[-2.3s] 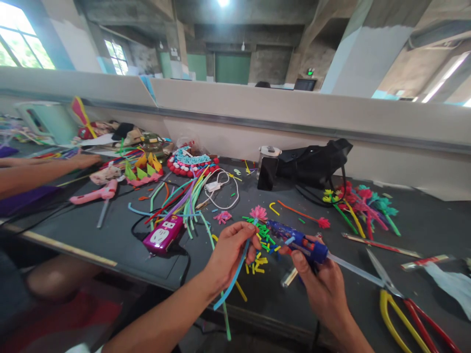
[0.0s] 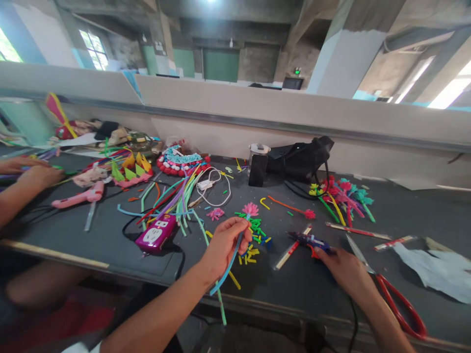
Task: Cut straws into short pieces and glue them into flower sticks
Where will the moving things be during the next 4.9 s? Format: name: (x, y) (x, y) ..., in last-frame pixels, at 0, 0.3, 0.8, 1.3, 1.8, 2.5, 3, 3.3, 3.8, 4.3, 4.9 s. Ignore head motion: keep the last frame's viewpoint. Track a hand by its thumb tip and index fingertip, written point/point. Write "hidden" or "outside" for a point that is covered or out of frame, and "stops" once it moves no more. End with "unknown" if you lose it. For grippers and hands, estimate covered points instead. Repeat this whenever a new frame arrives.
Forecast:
blue hot glue gun: (316, 244) (313, 237) (313, 237) (302, 238) (295, 246) hidden hidden hidden hidden hidden hidden
pink flower on blue straw stem: (238, 242) (239, 243) (241, 243) (245, 248) (215, 236) (223, 237) (243, 239) (244, 240) stops
left hand: (249, 222)/(249, 228) (249, 222)/(249, 228) (251, 224)/(250, 230) (256, 228)/(255, 235) (222, 212)/(224, 216) (231, 215)/(235, 221) (252, 221)/(251, 229) (253, 221)/(252, 229) (257, 223)/(253, 230) stops
right hand: (318, 249)/(325, 260) (318, 243)/(320, 248) (317, 243)/(321, 245) (305, 242)/(313, 250) (246, 222)/(243, 220) (261, 217)/(256, 217) (266, 221)/(264, 210) (264, 223)/(264, 212) (264, 223)/(265, 216) (265, 224)/(267, 219) (266, 225)/(266, 221)

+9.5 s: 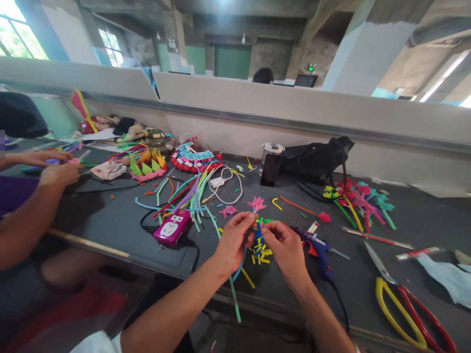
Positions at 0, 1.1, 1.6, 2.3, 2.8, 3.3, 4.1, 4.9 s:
pink flower on blue straw stem: (247, 239) (267, 245) (269, 249) stops
left hand: (258, 215)/(257, 219) (277, 227)/(273, 231) (276, 228)/(276, 234) (279, 231)/(275, 237) (279, 232)/(275, 238) (281, 233)/(276, 239) stops
right hand: (265, 229)/(263, 233) (277, 233)/(272, 231) (291, 228)/(286, 228) (289, 227)/(286, 228) stops

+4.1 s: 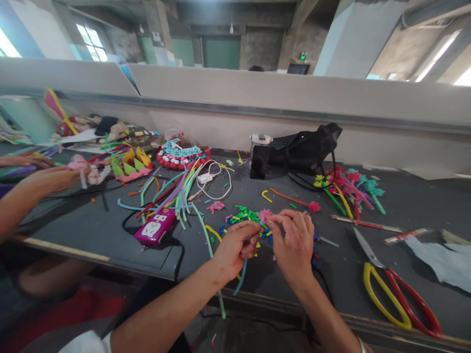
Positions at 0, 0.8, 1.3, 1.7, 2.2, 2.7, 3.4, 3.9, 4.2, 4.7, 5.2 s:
pink flower on blue straw stem: (250, 247) (250, 247) (248, 246) (248, 246) (248, 245) (210, 221) (206, 228) (223, 234) (236, 238) (247, 237) (251, 239)
left hand: (262, 228)/(257, 233) (263, 229)/(260, 233) (259, 224)/(256, 229) (260, 223)/(257, 227) (262, 223)/(260, 232) (216, 197)/(215, 200) (214, 203)/(216, 206) (232, 207)/(233, 212) (247, 211)/(246, 215) (256, 218)/(253, 222) (259, 223)/(258, 227)
right hand: (271, 220)/(269, 221) (270, 220)/(270, 221) (276, 220)/(276, 218) (271, 223)/(270, 220) (272, 225)/(271, 222) (266, 226)/(265, 225) (231, 216)/(230, 219) (252, 222)/(253, 222) (268, 220)/(267, 213) (281, 225)/(276, 217) (275, 225)/(273, 224)

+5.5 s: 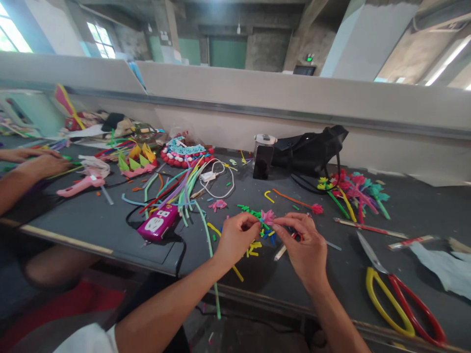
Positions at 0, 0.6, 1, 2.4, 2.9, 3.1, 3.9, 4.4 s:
left hand: (262, 225)/(261, 229) (262, 229)/(265, 233) (263, 231)/(266, 233) (264, 224)/(261, 230) (267, 229)/(265, 233) (268, 230)/(265, 234) (270, 231)/(268, 235) (268, 228)/(265, 233)
right hand: (277, 224)/(275, 223) (274, 225)/(272, 224) (274, 225)/(273, 225) (286, 225)/(285, 220) (276, 228)/(273, 221) (276, 228)/(274, 226) (279, 227)/(278, 228) (279, 226)/(277, 225)

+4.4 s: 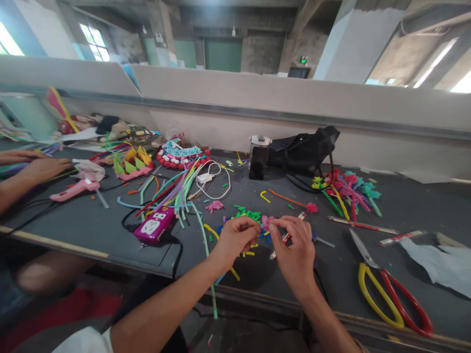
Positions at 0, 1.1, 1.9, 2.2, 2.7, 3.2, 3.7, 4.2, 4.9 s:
blue hot glue gun: (288, 234) (288, 234) (288, 234) (288, 234) (288, 234) (295, 232) hidden (271, 232) (272, 230)
pink flower on blue straw stem: (249, 244) (245, 244) (248, 241) (242, 242) (240, 234) (235, 238) stops
left hand: (263, 228)/(260, 232) (258, 224)/(255, 229) (259, 226)/(257, 231) (254, 221)/(253, 232) (249, 213)/(248, 215) (244, 215)/(242, 214) (247, 214)/(243, 215) (250, 215)/(244, 216) (251, 217)/(245, 218)
right hand: (273, 226)/(272, 224) (268, 223)/(267, 213) (270, 221)/(268, 217) (302, 222)/(302, 216) (325, 248)/(327, 250) (305, 239)/(311, 244) (294, 235)/(290, 231) (282, 240)/(279, 235) (281, 240)/(280, 237)

